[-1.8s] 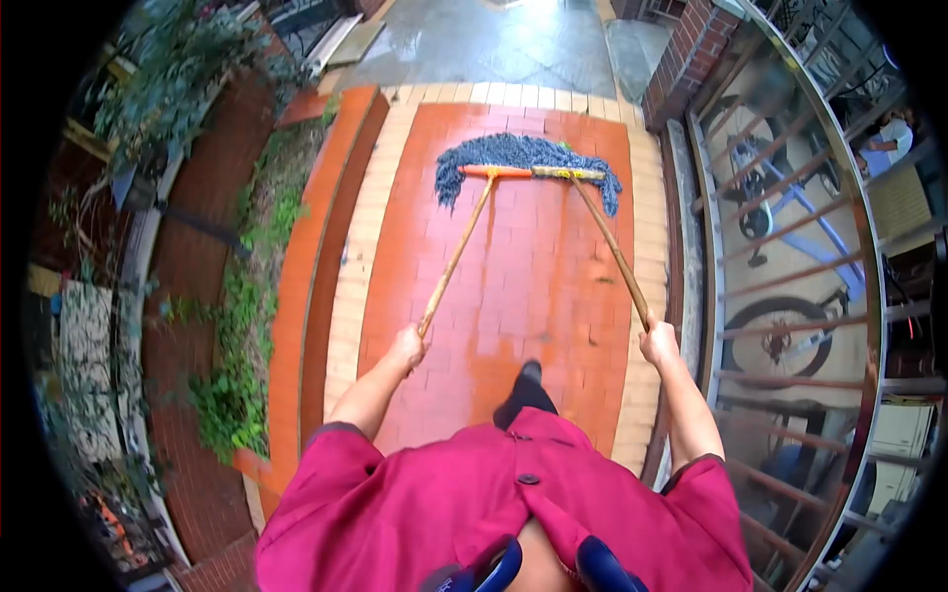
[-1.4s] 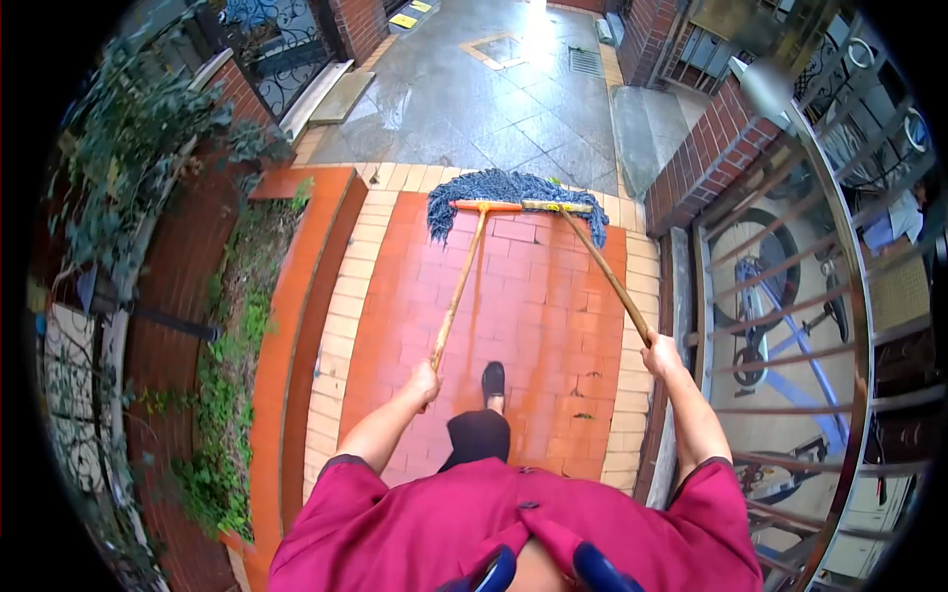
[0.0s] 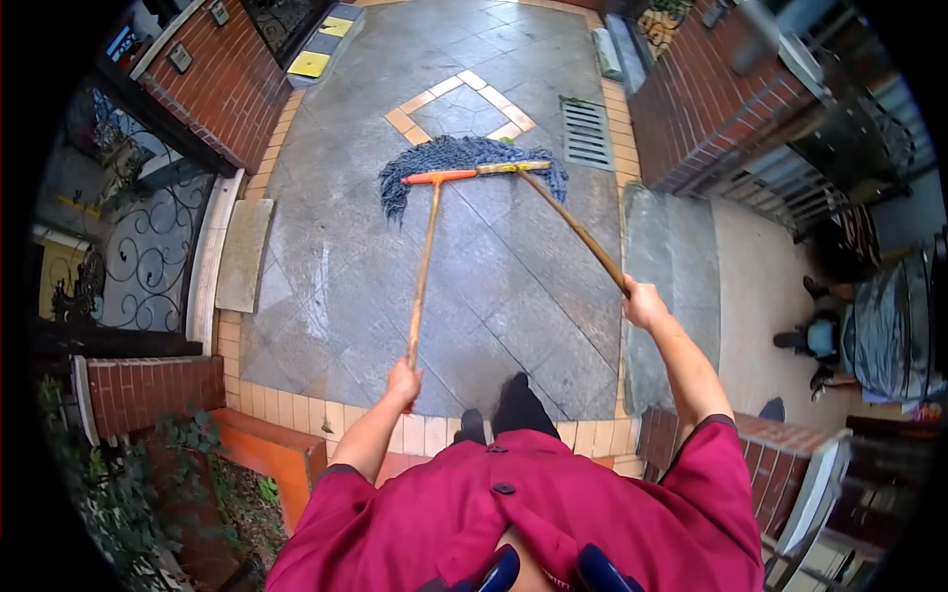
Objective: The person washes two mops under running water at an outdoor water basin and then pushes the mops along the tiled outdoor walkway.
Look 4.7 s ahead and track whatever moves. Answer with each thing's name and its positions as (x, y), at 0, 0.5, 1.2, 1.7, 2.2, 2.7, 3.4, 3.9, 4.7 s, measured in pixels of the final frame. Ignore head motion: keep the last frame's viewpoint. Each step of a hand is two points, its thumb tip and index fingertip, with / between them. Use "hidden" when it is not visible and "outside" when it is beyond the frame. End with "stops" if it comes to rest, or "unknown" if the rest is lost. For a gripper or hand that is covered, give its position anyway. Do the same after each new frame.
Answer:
blue string mop with orange clamp: (438, 181) (431, 45) outside outside outside outside outside outside outside
blue string mop with yellow clamp: (517, 169) (483, 29) outside outside outside outside outside outside outside
left hand: (416, 371)/(405, 367) (396, 151)/(387, 151) (386, 5)/(382, 7) outside outside outside outside outside outside
right hand: (627, 300)/(624, 279) (566, 96)/(565, 86) outside outside outside outside outside outside outside

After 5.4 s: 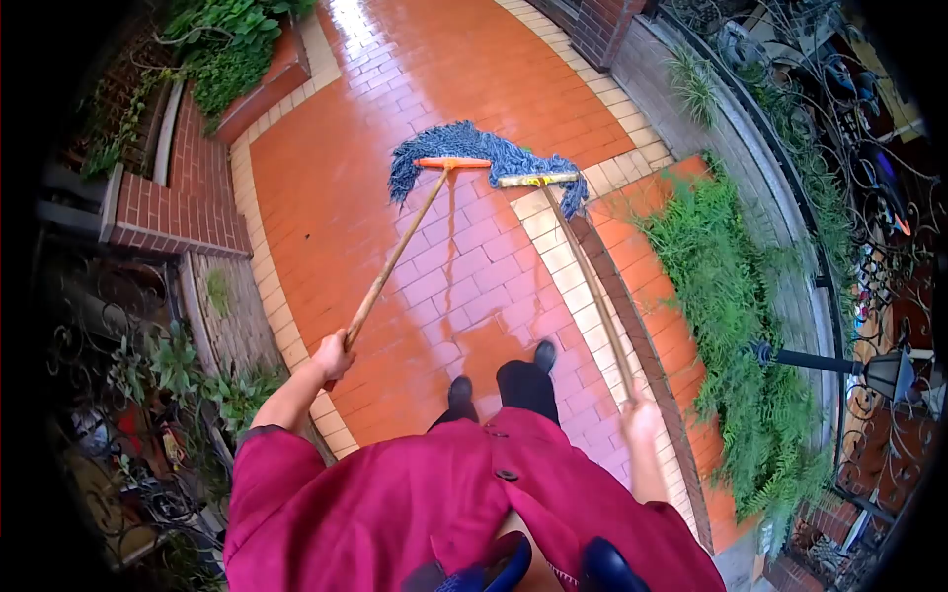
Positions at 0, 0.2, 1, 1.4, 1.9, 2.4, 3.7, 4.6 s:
blue string mop with orange clamp: (449, 166) (478, 125) (511, 108) (521, 56) (566, 145) (537, 64) (486, 115) (471, 115)
blue string mop with yellow clamp: (541, 182) (556, 125) (611, 94) (592, 57) (640, 68) (614, 56) (542, 24) (531, 25)
left hand: (354, 354)/(349, 343) (393, 295)/(388, 287) (499, 321)/(487, 307) (535, 194)/(526, 188) (596, 373)/(574, 366) (539, 197)/(533, 203) (512, 276)/(498, 292) (493, 222)/(481, 238)
right hand: (625, 402)/(634, 386) (633, 312)/(639, 287) (749, 252)/(745, 231) (696, 156)/(690, 142) (735, 112)/(730, 103) (700, 57)/(700, 52) outside outside

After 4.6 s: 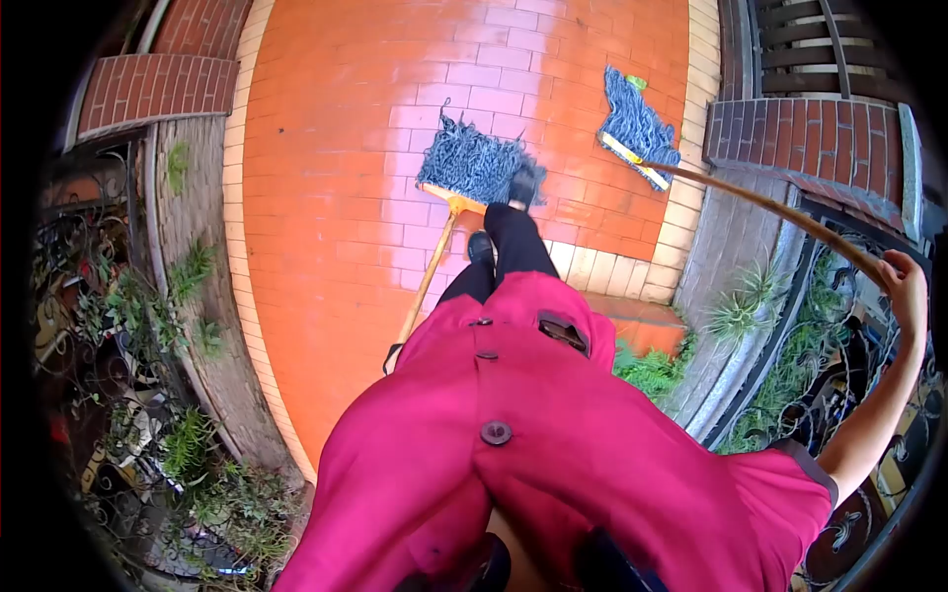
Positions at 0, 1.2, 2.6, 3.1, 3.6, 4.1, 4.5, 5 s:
blue string mop with orange clamp: (458, 203) hidden (451, 272) (466, 285) (549, 149) (634, 13) outside hidden
blue string mop with yellow clamp: (637, 161) (634, 165) (607, 326) (592, 352) (670, 267) (751, 81) outside hidden
right hand: (885, 262)/(887, 254) (863, 300)/(870, 282) (586, 480)/(599, 471) (564, 503)/(580, 494) (648, 448)/(661, 438) (783, 292)/(787, 282) (840, 136)/(838, 137) unknown

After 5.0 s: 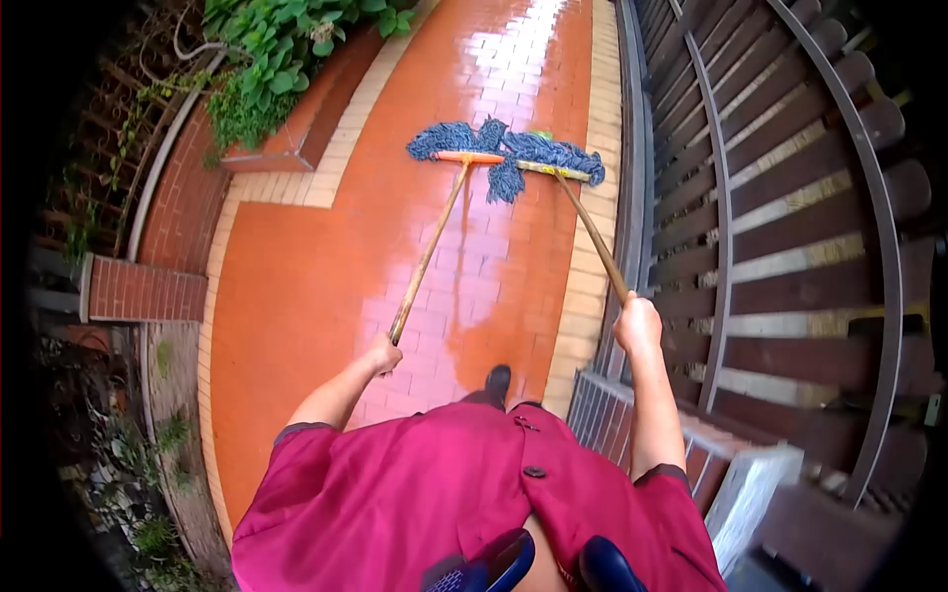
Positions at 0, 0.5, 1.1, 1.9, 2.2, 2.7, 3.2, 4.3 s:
blue string mop with orange clamp: (468, 160) (520, 35) outside outside outside outside outside outside
blue string mop with yellow clamp: (555, 172) (587, 32) outside outside outside outside outside outside
left hand: (397, 353)/(394, 352) (456, 138)/(452, 139) (509, 11)/(507, 14) (520, 26)/(510, 25) (519, 1)/(510, 2) outside outside outside
right hand: (630, 307)/(631, 305) (652, 105)/(652, 102) (618, 4)/(617, 4) (647, 7)/(648, 7) outside outside outside outside

